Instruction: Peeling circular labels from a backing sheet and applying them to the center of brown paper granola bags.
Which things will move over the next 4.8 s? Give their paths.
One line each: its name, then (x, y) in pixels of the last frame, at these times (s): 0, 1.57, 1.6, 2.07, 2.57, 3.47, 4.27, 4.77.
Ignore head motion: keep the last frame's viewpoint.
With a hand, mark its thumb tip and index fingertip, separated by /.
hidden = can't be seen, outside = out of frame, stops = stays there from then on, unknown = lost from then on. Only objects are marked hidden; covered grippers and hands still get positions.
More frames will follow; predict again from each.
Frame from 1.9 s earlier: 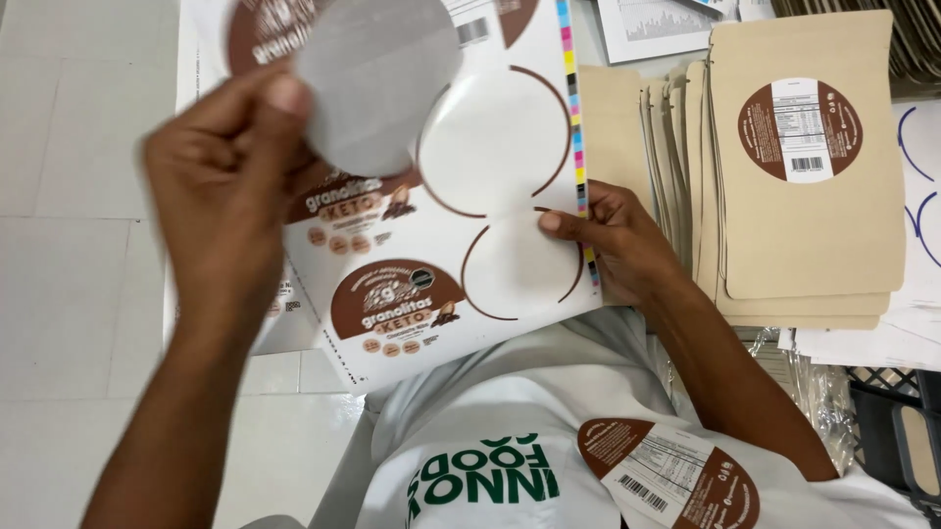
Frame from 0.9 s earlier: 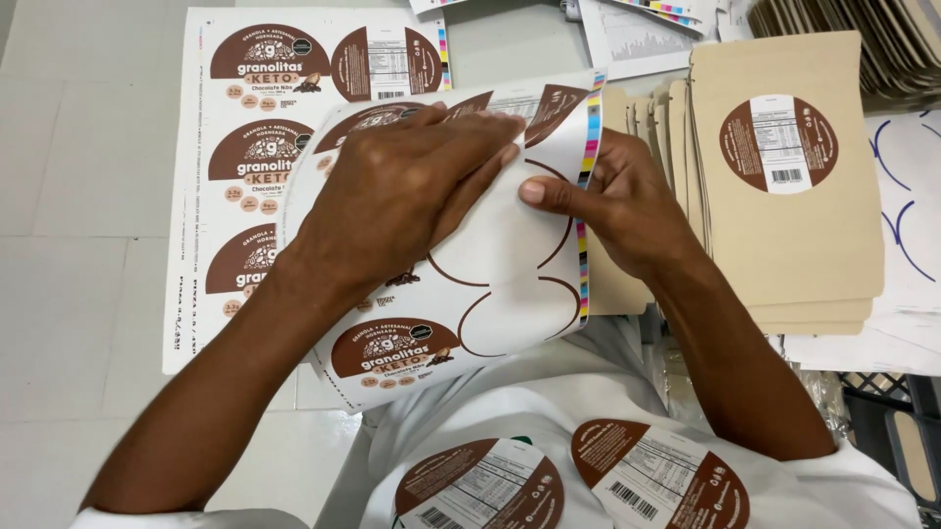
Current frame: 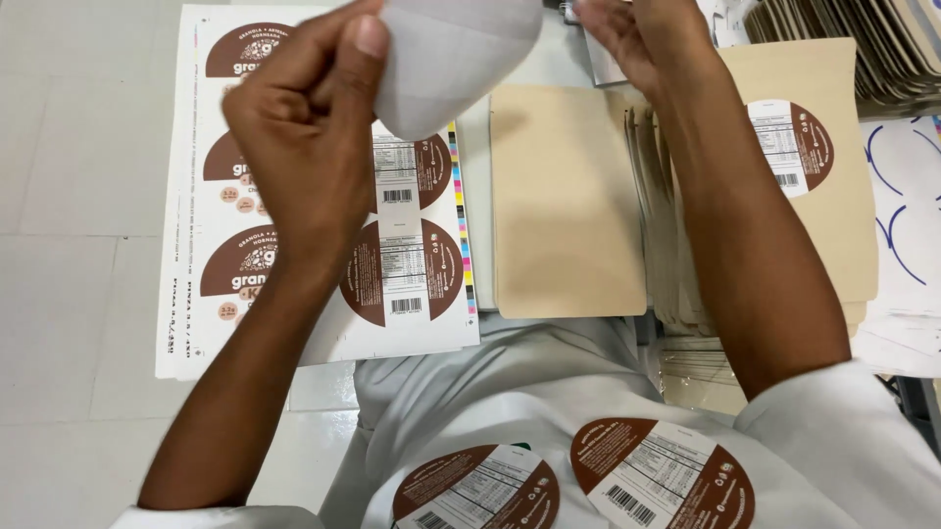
round brown nutrition label: (475, 495) (475, 495) (475, 495) (475, 495) (475, 495) (552, 219) (555, 174) (436, 101)
round brown nutrition label: (456, 51) (562, 175) (561, 173) (559, 175) (327, 126) (334, 136) stops
brown paper bag: (566, 201) (566, 201) (566, 201) (570, 201) (341, 165) (323, 158) stops
brown paper bag: hidden hidden hidden hidden (571, 202) (571, 202) (571, 202) (460, 141)
left hand: (373, 29)/(395, 11) (523, 129)/(509, 111) (523, 129)/(509, 108) (520, 115)/(517, 92) (300, 55)/(252, 45) (520, 173)/(504, 194) (521, 124)/(504, 104) (341, 1)/(327, 20)

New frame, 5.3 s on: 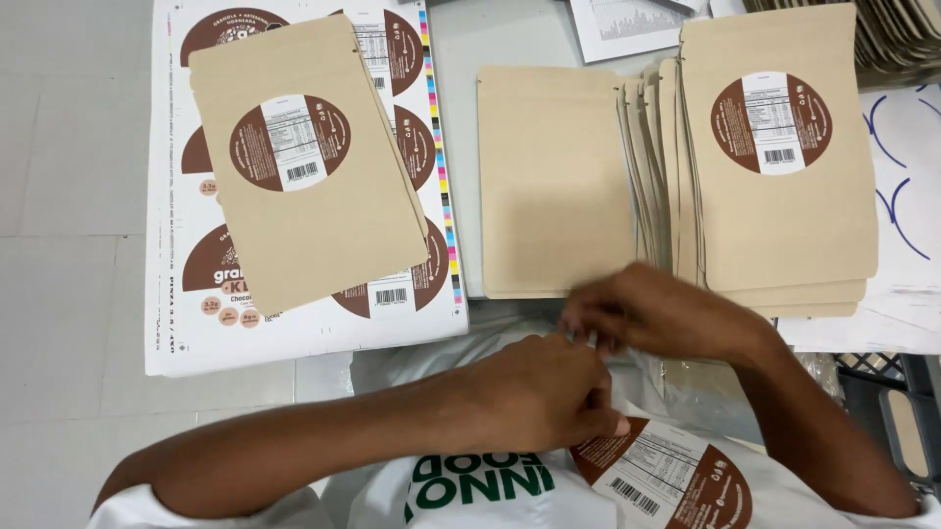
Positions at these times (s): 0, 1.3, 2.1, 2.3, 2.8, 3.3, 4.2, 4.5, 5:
round brown nutrition label: (660, 476) (542, 158) (427, 71) (329, 109) (586, 29) (780, 82) stops
round brown nutrition label: (290, 143) (290, 143) (290, 143) (244, 158) hidden hidden hidden hidden hidden
brown paper bag: (304, 166) (304, 166) (304, 166) (262, 224) hidden hidden hidden hidden hidden
brown paper bag: (556, 182) (556, 182) (446, 114) (350, 144) (588, 89) (777, 119) stops
left hand: (623, 425)/(589, 434) (507, 113)/(488, 73) (226, 47)/(219, 46) (201, 102)/(168, 103) (406, 89)/(389, 44) (515, 96)/(502, 58) (527, 55)/(551, 68) (546, 15)/(561, 37) (481, 42)/(497, 59)
right hand: (578, 324)/(571, 346) (579, 131)/(611, 118) (534, 83)/(543, 55) (425, 120)/(438, 96) (674, 60)/(741, 15) (646, 124)/(666, 80) (638, 160)/(595, 48) (629, 158)/(553, 128) (601, 172)/(554, 119)

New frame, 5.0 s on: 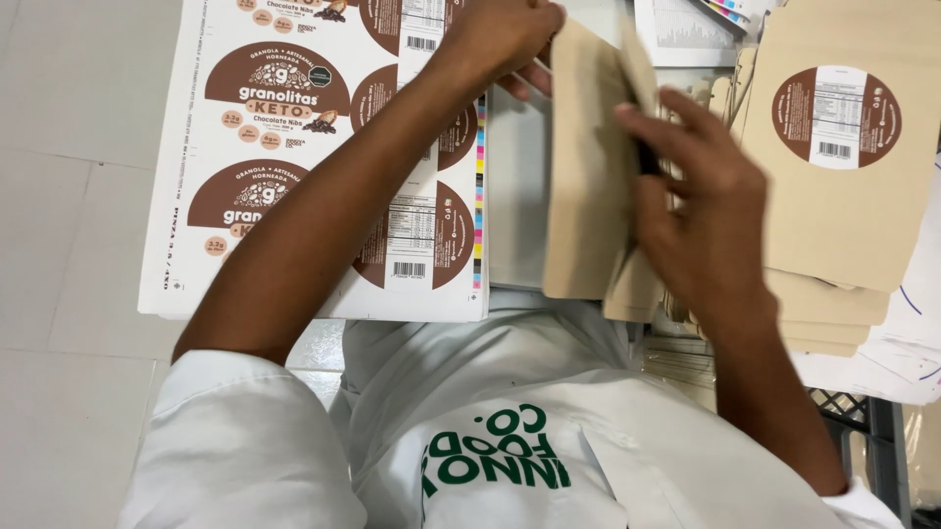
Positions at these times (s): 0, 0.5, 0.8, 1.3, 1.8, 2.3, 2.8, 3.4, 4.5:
granola label backing sheet: (321, 125) (321, 125) (324, 135) (386, 155) (418, 140) (405, 134) (451, 164) (459, 180) hidden
round brown nutrition label: (413, 235) (413, 235) (412, 222) (468, 222) (643, 235) (651, 476) stops
round brown nutrition label: (412, 118) (412, 118) (419, 117) (461, 125) (495, 101) (485, 95) (478, 63) (461, 460) (461, 460)
round brown nutrition label: (415, 19) (415, 19) (426, 23) (453, 28) (472, 19) (458, 12) (489, 20) (533, 32) hidden
left hand: (550, 18)/(559, 41) (441, 333)/(468, 227) (463, 291)/(455, 289) (478, 276)/(485, 245) (604, 312)/(597, 304) (528, 165)/(522, 134) (420, 43)/(438, 30) (561, 115)/(572, 23) outside/(404, 19)
right hand: (659, 172)/(626, 108) (530, 205)/(530, 163) (542, 211)/(523, 266) (506, 265)/(487, 259) (602, 243)/(590, 244) (543, 176)/(522, 146) (563, 196)/(547, 181) (552, 136)/(545, 100) outside/(646, 11)

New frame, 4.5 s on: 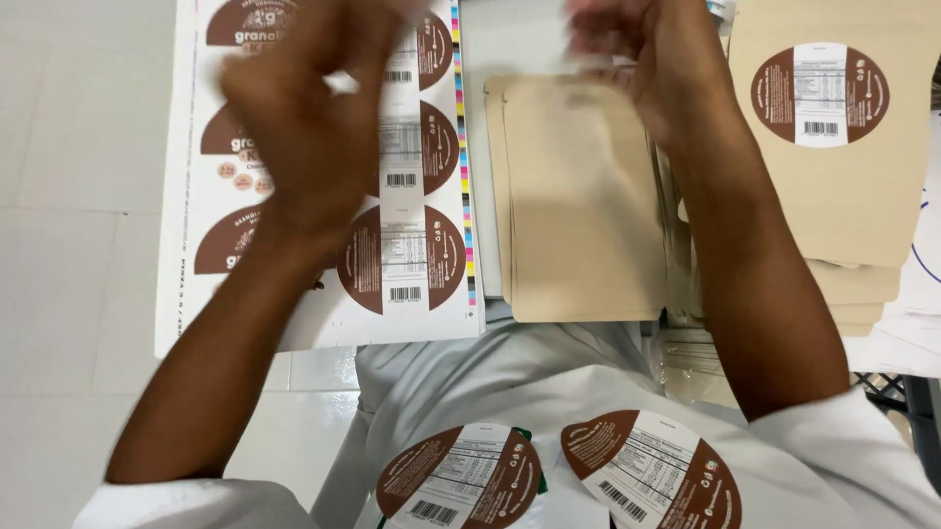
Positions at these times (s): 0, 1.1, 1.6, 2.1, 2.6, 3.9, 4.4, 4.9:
round brown nutrition label: (651, 470) (651, 470) (651, 470) (651, 470) (673, 452) (594, 215) (582, 174) (592, 165)
round brown nutrition label: hidden (575, 165) (583, 161) (362, 99) stops
brown paper bag: (581, 201) (581, 201) (595, 201) (391, 138) (377, 131) stops
left hand: (384, 3)/(362, 66) (536, 131)/(530, 131) (533, 103)/(526, 78) (427, 121)/(423, 94) (622, 322)/(620, 327) (563, 153)/(540, 179) (543, 130)/(543, 127) (551, 114)/(544, 78)
right hand: outside/(608, 16) (610, 135)/(625, 153) (563, 245)/(547, 198) (644, 187)/(629, 172) (658, 174)/(635, 173) (638, 177)/(634, 218) (611, 139)/(623, 160) (547, 229)/(539, 182)

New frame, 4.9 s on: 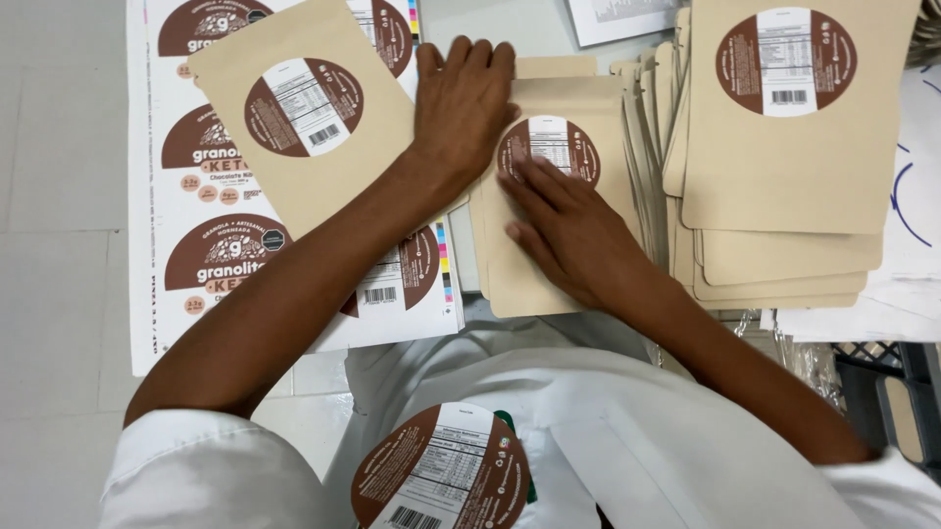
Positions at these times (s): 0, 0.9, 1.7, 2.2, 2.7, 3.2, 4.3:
round brown nutrition label: (548, 154) (281, 107) (281, 107) (281, 107) (281, 107) (281, 107) hidden
round brown nutrition label: (441, 470) (430, 491) (415, 451) (507, 212) (535, 141) (524, 142) (432, 91)
brown paper bag: (559, 195) (303, 138) (303, 138) (303, 138) (303, 138) (303, 138) hidden
brown paper bag: (544, 66) (544, 66) (544, 66) (544, 66) (544, 66) (544, 66) (450, 128)
left hand: (515, 104)/(503, 69) (420, 427)/(418, 436) (393, 334)/(376, 369) (455, 165)/(430, 184) (476, 111)/(481, 100) (495, 95)/(468, 61) (389, 101)/(320, 47)
right hand: (514, 222)/(503, 175) (516, 426)/(508, 429) (520, 307)/(485, 315) (590, 220)/(544, 219) (576, 103)/(584, 129) (525, 135)/(539, 97) (523, 129)/(534, 97)

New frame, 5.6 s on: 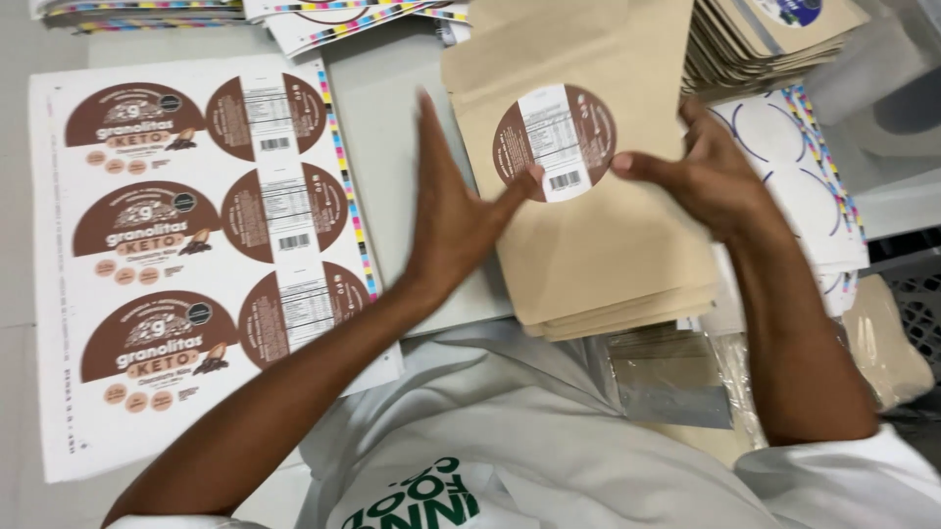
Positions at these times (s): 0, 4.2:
stack of brown paper bags: (591, 191) (503, 215)

